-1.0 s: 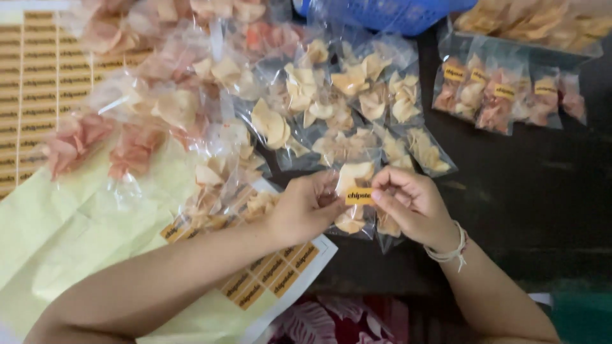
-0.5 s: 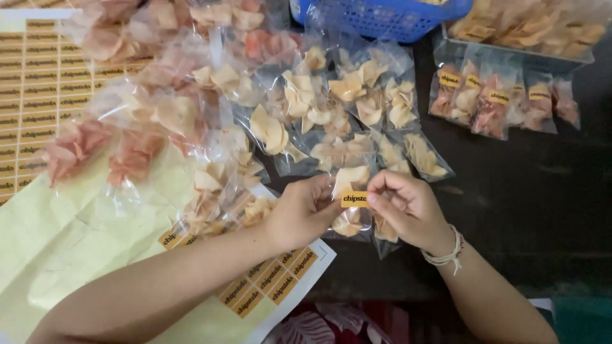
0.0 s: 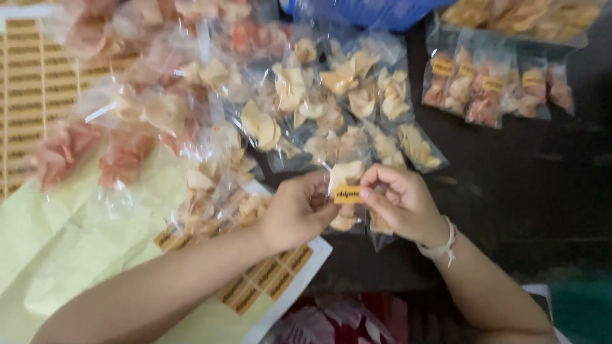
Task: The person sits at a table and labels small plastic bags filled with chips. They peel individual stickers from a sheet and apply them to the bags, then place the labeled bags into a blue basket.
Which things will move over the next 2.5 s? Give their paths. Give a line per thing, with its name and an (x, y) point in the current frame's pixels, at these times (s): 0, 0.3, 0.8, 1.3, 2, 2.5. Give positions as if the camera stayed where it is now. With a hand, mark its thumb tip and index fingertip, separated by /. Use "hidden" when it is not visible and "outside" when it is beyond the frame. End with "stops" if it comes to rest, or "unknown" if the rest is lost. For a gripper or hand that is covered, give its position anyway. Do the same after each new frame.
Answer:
left hand: (339, 207)/(344, 188) (337, 204)/(342, 184) (338, 205)/(345, 187) (340, 198)/(344, 193) (336, 194)/(342, 194) (336, 190)/(343, 201)

